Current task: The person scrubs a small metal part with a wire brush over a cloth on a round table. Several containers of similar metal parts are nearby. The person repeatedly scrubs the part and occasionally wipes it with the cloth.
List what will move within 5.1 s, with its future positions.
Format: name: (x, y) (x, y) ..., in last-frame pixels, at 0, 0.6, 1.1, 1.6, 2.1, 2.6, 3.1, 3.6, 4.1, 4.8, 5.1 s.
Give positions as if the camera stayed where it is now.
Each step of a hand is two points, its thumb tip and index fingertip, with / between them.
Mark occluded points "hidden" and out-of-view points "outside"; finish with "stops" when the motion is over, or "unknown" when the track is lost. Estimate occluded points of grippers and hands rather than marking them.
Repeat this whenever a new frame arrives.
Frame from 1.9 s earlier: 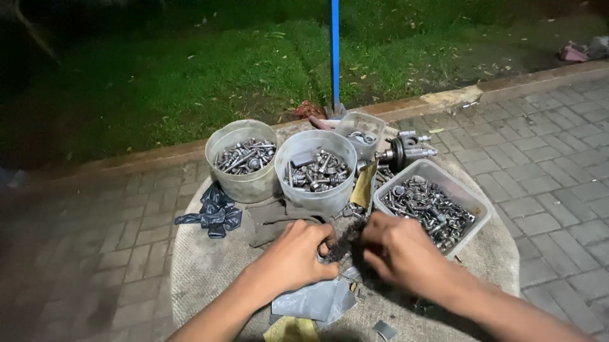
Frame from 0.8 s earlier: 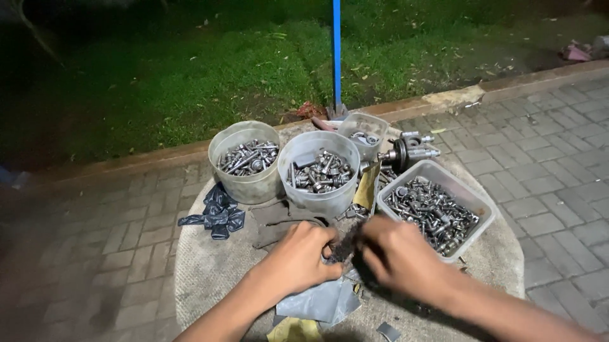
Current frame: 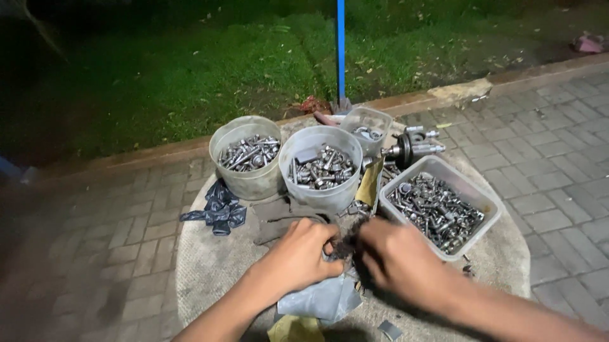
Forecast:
left hand: (338, 267)/(337, 253) (341, 267)/(340, 235) (341, 269)/(340, 232) (341, 266)/(339, 228) (343, 266)/(341, 226) (342, 264)/(336, 251) (340, 261)/(334, 251) (340, 266)/(340, 252) (343, 265)/(343, 231) (343, 267)/(341, 243) (342, 267)/(342, 235)
right hand: (367, 256)/(367, 253) (365, 263)/(365, 260) (366, 261)/(363, 259) (365, 265)/(366, 264) (363, 263)/(364, 260) (361, 265)/(367, 261) (360, 260)/(360, 252) (368, 255)/(363, 257) (365, 257)/(363, 257) (358, 265)/(361, 265) (368, 255)/(364, 256)

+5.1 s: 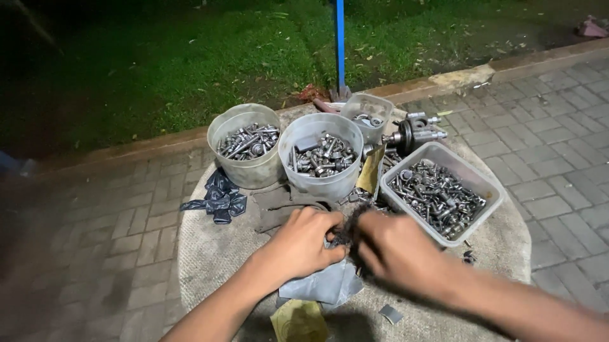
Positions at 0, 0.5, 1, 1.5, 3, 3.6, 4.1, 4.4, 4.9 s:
left hand: (343, 254)/(343, 221) (343, 252)/(343, 216) (344, 249)/(343, 220) (342, 252)/(342, 215) (344, 251)/(336, 236) (345, 257)/(339, 234) (341, 253)/(341, 231) (339, 254)/(341, 237) (338, 251)/(341, 224)
right hand: (369, 241)/(365, 243) (364, 244)/(363, 249) (355, 254)/(366, 253) (357, 252)/(366, 255) (370, 227)/(372, 232) (362, 228)/(368, 233) (359, 240)/(363, 242) (350, 243)/(363, 248) (370, 222)/(377, 232)

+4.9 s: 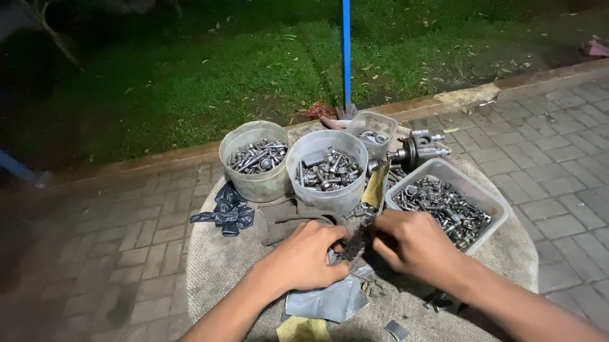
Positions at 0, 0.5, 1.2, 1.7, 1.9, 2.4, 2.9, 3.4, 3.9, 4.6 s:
left hand: (344, 264)/(348, 238) (345, 265)/(344, 250) (343, 264)/(344, 250) (341, 266)/(336, 258) (345, 266)/(342, 246) stops
right hand: (376, 237)/(383, 246) (370, 253)/(377, 259) (377, 239)/(378, 242) (369, 240)/(374, 245) (361, 257)/(370, 258) (359, 253)/(372, 257) (359, 251)/(369, 252) (366, 249)/(374, 253) (376, 247)/(379, 247) (373, 251)/(377, 243)

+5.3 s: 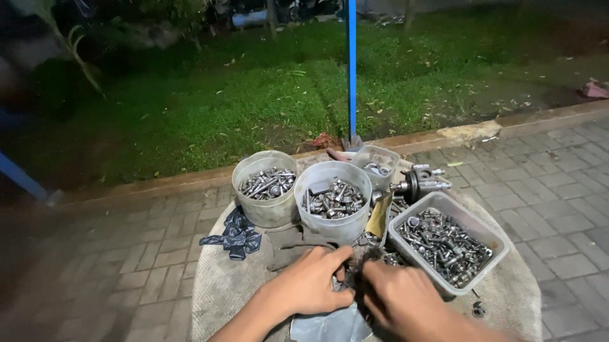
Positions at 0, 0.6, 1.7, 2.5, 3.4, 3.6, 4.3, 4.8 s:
right hand: (368, 296)/(374, 286) (377, 285)/(381, 279) (380, 283)/(384, 276) (371, 291)/(379, 289) (365, 290)/(378, 291) (379, 279)/(381, 280) (380, 276)/(380, 277) (377, 284)/(376, 283)

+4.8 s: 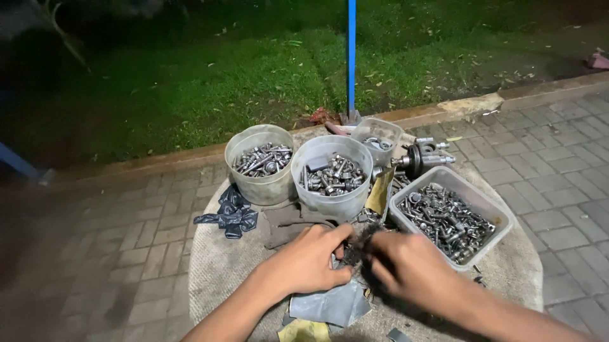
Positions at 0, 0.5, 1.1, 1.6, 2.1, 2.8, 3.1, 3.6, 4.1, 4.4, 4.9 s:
left hand: (348, 274)/(353, 244) (348, 273)/(349, 250) stops
right hand: (376, 262)/(375, 261) (369, 267)/(373, 270) (380, 256)/(378, 258) (376, 265)/(378, 262) (368, 272)/(379, 270) (376, 252)/(385, 254) (379, 249)/(386, 252) (377, 260)/(381, 257) (375, 264)/(374, 261) (378, 260)/(380, 256) (376, 264)/(377, 264)

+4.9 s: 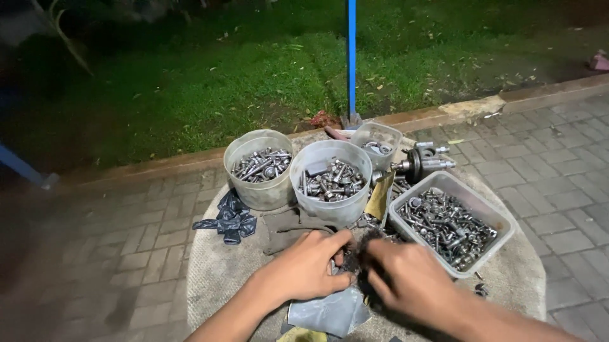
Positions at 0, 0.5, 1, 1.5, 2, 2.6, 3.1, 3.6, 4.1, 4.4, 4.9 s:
left hand: (348, 279)/(346, 257) (346, 278)/(350, 253) (348, 273)/(354, 240) (350, 272)/(354, 241) (347, 277)/(354, 241) (349, 279)/(356, 238) (344, 277)/(352, 242) (345, 275)/(352, 238) (351, 279)/(354, 246) stops
right hand: (375, 270)/(376, 270) (374, 263)/(371, 269) (375, 272)/(382, 268) (372, 264)/(379, 261) (375, 265)/(383, 260) (372, 276)/(374, 280) (371, 275)/(374, 270) (376, 266)/(380, 261) (383, 252)/(379, 256) (380, 259)/(379, 260) (379, 266)/(385, 258)

